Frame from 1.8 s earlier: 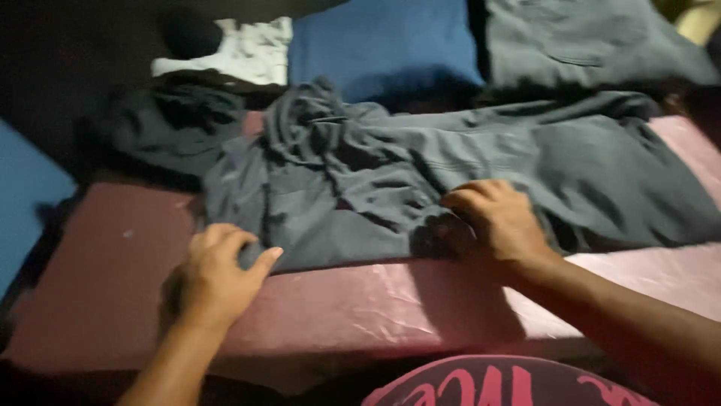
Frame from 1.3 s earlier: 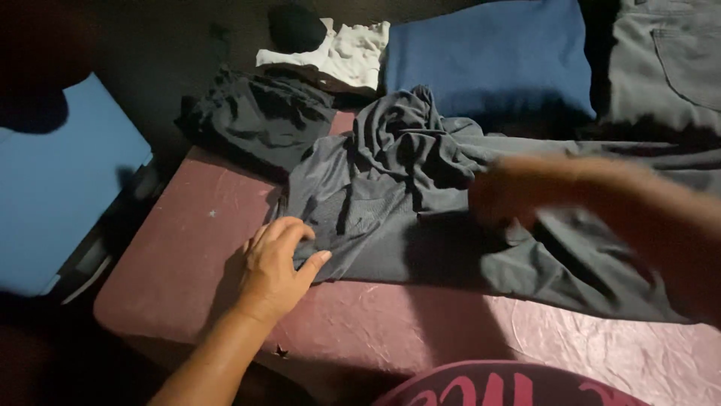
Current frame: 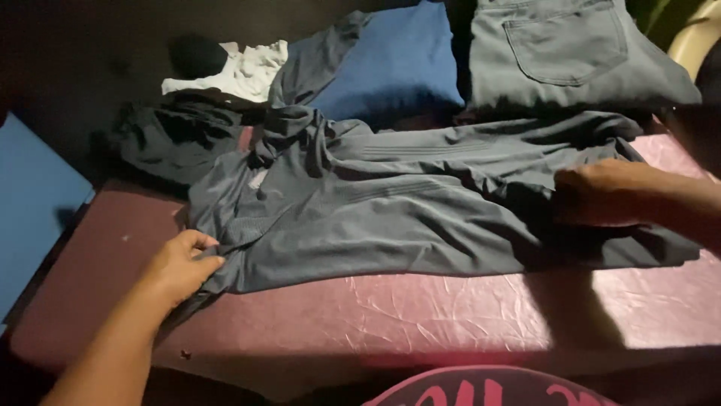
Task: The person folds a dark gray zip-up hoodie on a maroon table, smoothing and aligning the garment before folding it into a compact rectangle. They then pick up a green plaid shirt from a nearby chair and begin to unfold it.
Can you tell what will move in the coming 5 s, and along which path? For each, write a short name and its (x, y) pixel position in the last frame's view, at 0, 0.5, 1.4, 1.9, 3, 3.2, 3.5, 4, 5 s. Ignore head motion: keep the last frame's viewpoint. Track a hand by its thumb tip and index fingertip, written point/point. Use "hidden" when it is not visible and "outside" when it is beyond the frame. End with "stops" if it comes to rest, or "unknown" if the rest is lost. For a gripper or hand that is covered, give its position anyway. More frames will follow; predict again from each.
dark gray hoodie: (417, 203) (416, 201) (434, 222) (443, 226) (441, 228) (440, 234) (437, 222) (418, 231) (395, 231)
left hand: (220, 258)/(211, 248) (223, 255)/(205, 247) (203, 300)/(178, 278) (193, 287)/(202, 253) (180, 292)/(161, 319) (198, 300)/(176, 304) (164, 280)/(136, 282) (278, 133)/(272, 133) (382, 280)/(389, 269)
right hand: (586, 176)/(584, 164) (626, 177)/(606, 182) (695, 230)/(677, 245) (693, 222)/(699, 181) (425, 256)/(416, 211) (358, 290)/(336, 246) (349, 312)/(329, 266) (345, 279)/(340, 230) (453, 177)/(447, 186)

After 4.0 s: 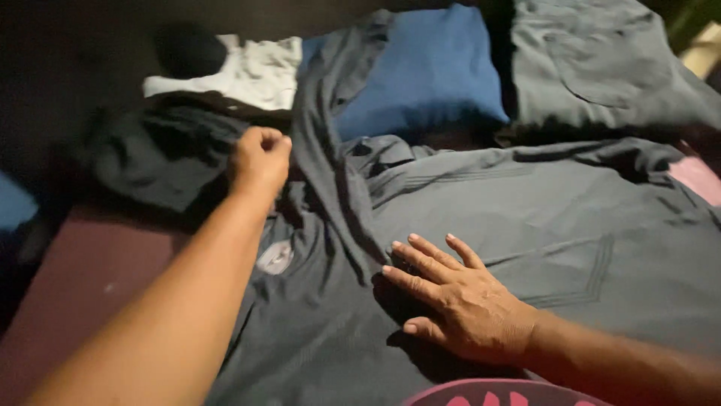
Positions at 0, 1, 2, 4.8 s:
dark gray hoodie: (473, 265) (461, 272) (464, 270) (451, 261)
left hand: (287, 140)/(277, 139) (458, 336)/(466, 323) (325, 292)/(321, 285) (252, 375)/(256, 351)
right hand: (404, 332)/(389, 268) (526, 209)/(505, 214) (628, 258)/(618, 262) outside/(697, 259)

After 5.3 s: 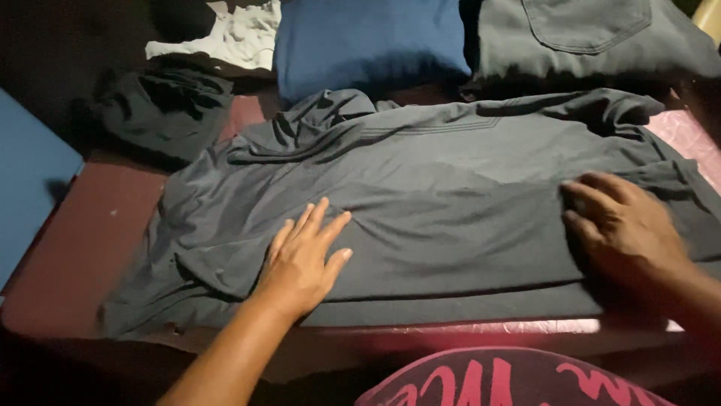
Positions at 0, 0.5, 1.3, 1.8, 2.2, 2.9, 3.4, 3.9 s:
dark gray hoodie: (417, 217) (413, 216) (378, 203) (353, 189) (383, 198) (354, 203) (398, 209) (410, 220)
left hand: (340, 252)/(339, 218) (199, 256)/(189, 226) (141, 288)/(117, 305) (130, 264)/(116, 263) (200, 208)/(181, 205) (183, 267)/(172, 275) (182, 225)/(170, 232) (277, 117)/(269, 112)
right hand: (579, 223)/(572, 188) (599, 210)/(603, 191) (254, 309)/(216, 286) (267, 321)/(191, 304) (242, 295)/(221, 245) (235, 311)/(213, 252) (298, 267)/(284, 225) (535, 124)/(542, 109)

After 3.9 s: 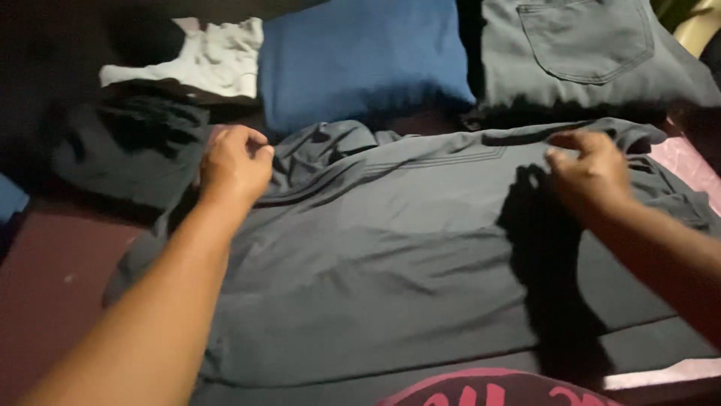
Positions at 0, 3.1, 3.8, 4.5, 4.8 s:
dark gray hoodie: (422, 259) (438, 292) (431, 282) (464, 278) (459, 277)
left hand: (269, 150)/(261, 144) (463, 350)/(468, 304) (495, 346)/(501, 318) (538, 328)/(516, 265) (525, 329)/(502, 274)
right hand: (548, 155)/(553, 138) outside (709, 278)/(696, 248) (679, 187)/(700, 184) (705, 174)/(704, 181)

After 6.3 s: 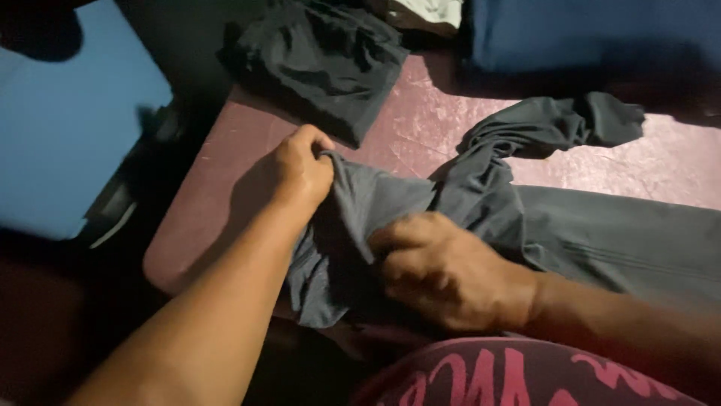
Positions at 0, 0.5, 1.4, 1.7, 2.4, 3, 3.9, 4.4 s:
dark gray hoodie: (575, 271) (577, 285) (541, 280) (542, 272) (578, 279) (519, 269) (572, 289) (559, 284)
left hand: (326, 156)/(327, 148) (402, 215)/(405, 191) (433, 206)/(432, 200) (455, 212)/(424, 200) (431, 217)/(421, 227) (421, 219)/(408, 198) (302, 183)/(293, 157) (488, 279)/(487, 235)
right hand: (395, 293)/(388, 280) (529, 148)/(522, 118) outside outside outside outside (595, 299)/(599, 242) outside

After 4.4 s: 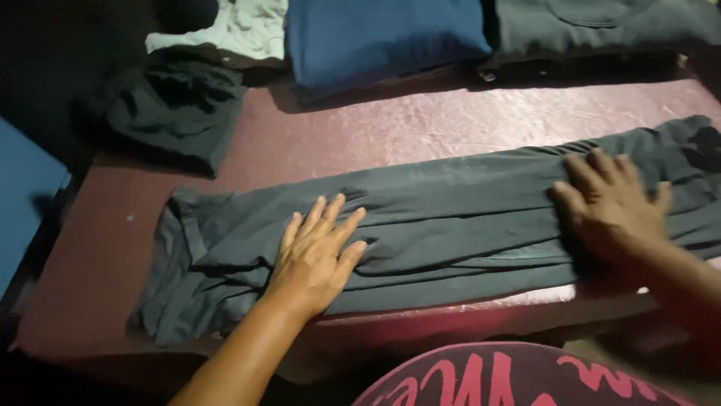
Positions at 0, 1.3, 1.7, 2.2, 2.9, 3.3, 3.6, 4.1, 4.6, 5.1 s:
dark gray hoodie: (434, 235) (378, 246) (359, 243) (355, 243) (365, 236) (381, 238) (370, 240) (370, 236) (368, 232) (368, 230)
left hand: (362, 247)/(358, 211) (315, 171)/(386, 183) (351, 196)/(325, 208) (247, 230)/(218, 209) (282, 238)/(255, 215) (294, 203)/(262, 209) (298, 202)/(270, 198) (264, 201)/(249, 197) (293, 238)/(273, 251) (296, 251)/(257, 237)
right hand: (555, 191)/(569, 159) (446, 174)/(423, 165) (502, 209)/(504, 197) (474, 213)/(483, 190) (489, 170)/(487, 183) (507, 177)/(523, 173) (499, 196)/(529, 174) (491, 208)/(474, 180) (437, 234)/(429, 186) (436, 233)/(429, 187)

